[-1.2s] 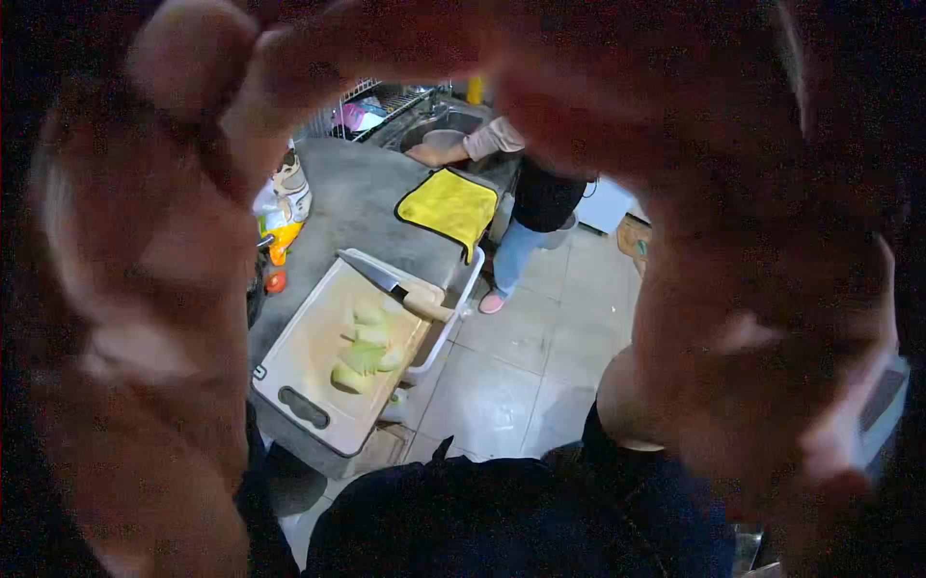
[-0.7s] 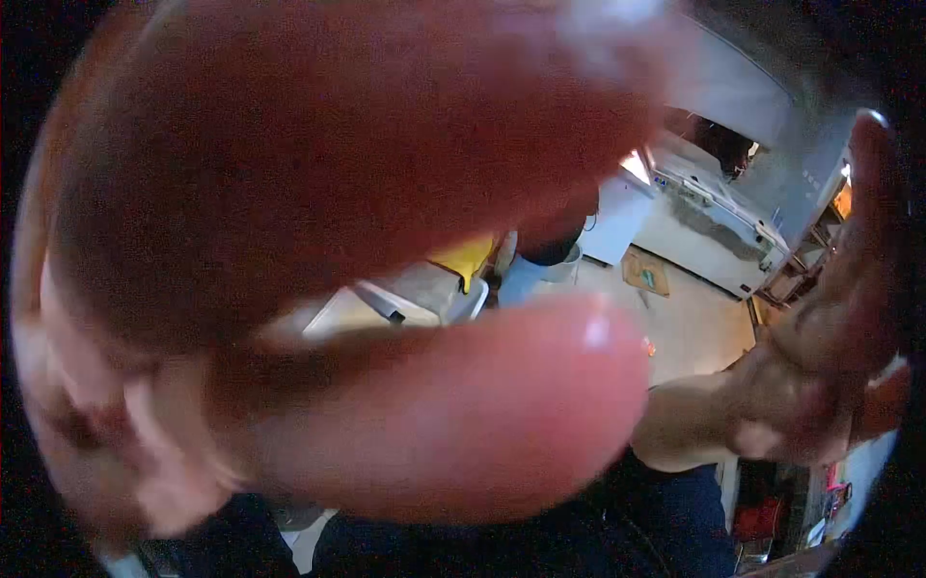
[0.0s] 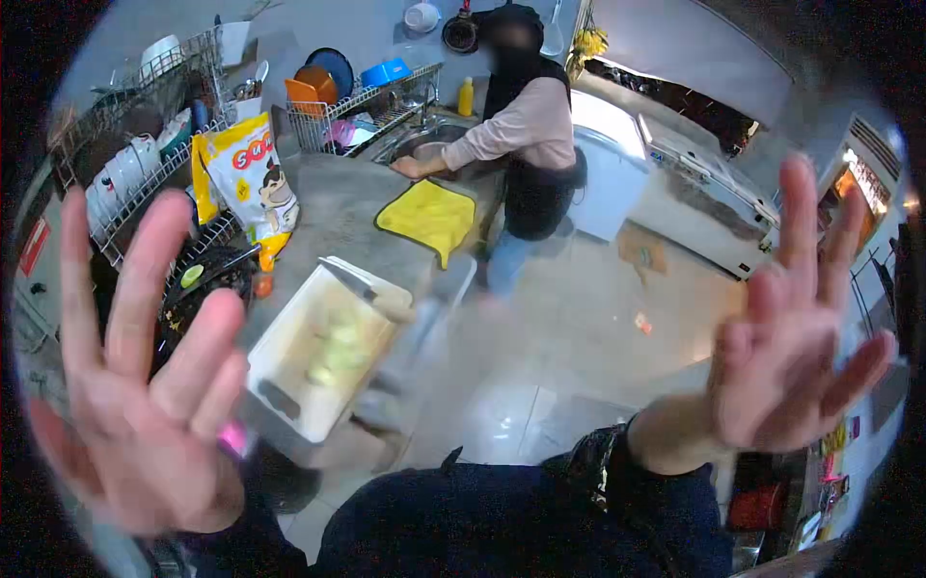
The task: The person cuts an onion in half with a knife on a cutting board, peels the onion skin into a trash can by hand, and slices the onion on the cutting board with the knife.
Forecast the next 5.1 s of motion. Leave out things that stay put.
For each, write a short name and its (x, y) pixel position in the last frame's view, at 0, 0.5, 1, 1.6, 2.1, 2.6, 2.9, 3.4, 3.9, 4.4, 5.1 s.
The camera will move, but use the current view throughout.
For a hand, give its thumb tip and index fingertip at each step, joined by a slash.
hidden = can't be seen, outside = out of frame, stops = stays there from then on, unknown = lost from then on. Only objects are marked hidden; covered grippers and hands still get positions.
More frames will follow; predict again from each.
kitchen knife with pale handle: (369, 293) (369, 293) (369, 293) (369, 293) (369, 293) (369, 293) (369, 293) (369, 293) (366, 294) (338, 365) (328, 370)
pale green onion chunk: (323, 373) (323, 373) (323, 373) (323, 373) (323, 373) (323, 373) (323, 373) (323, 373) (322, 366) (305, 378) (316, 374)
right hand: (883, 322)/(846, 167) (689, 361)/(643, 318) (441, 416)/(408, 276) (574, 309)/(616, 216) (768, 489)/(795, 473) (757, 417)/(758, 400) (746, 406)/(749, 379) (377, 361)/(368, 343) (370, 311)/(373, 294) (360, 381)/(367, 373) (354, 386)/(356, 380)

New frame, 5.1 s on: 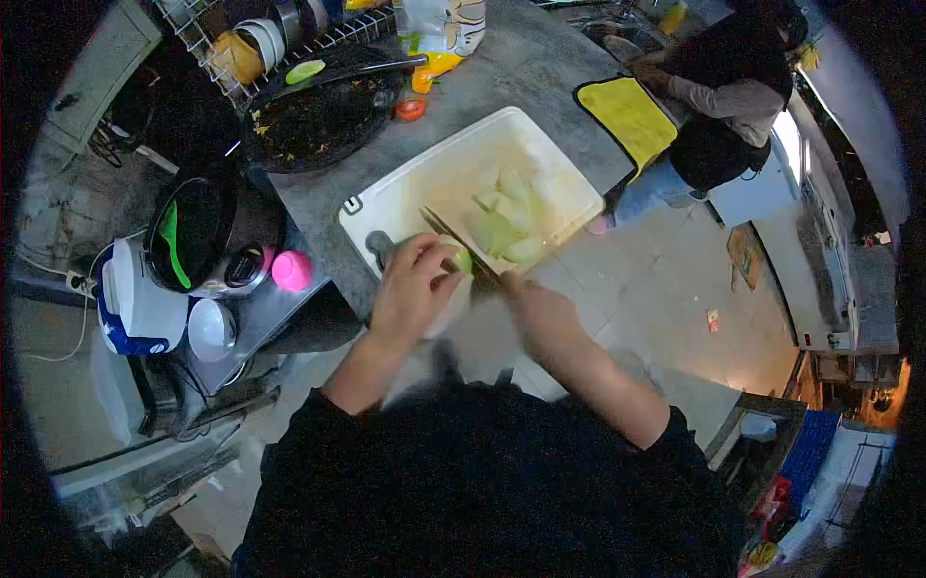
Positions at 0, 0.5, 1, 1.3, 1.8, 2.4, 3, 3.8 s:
kitchen knife with pale handle: (479, 264) (485, 262) (486, 260) (462, 246) (480, 258) (466, 244) (460, 253) (465, 258)
left hand: (456, 280)/(450, 249) (463, 276)/(458, 251) (458, 270)/(453, 247) (457, 269)/(452, 245) (456, 269)/(450, 245) (453, 272)/(445, 245) (452, 272)/(445, 247) (431, 255)/(437, 247)
right hand: (510, 302)/(512, 292) (518, 296)/(521, 284) (519, 295)/(521, 284) (483, 279)/(492, 276) (510, 286)/(518, 281) (492, 278)/(498, 274) (488, 292)/(498, 286) (499, 295)/(505, 289)

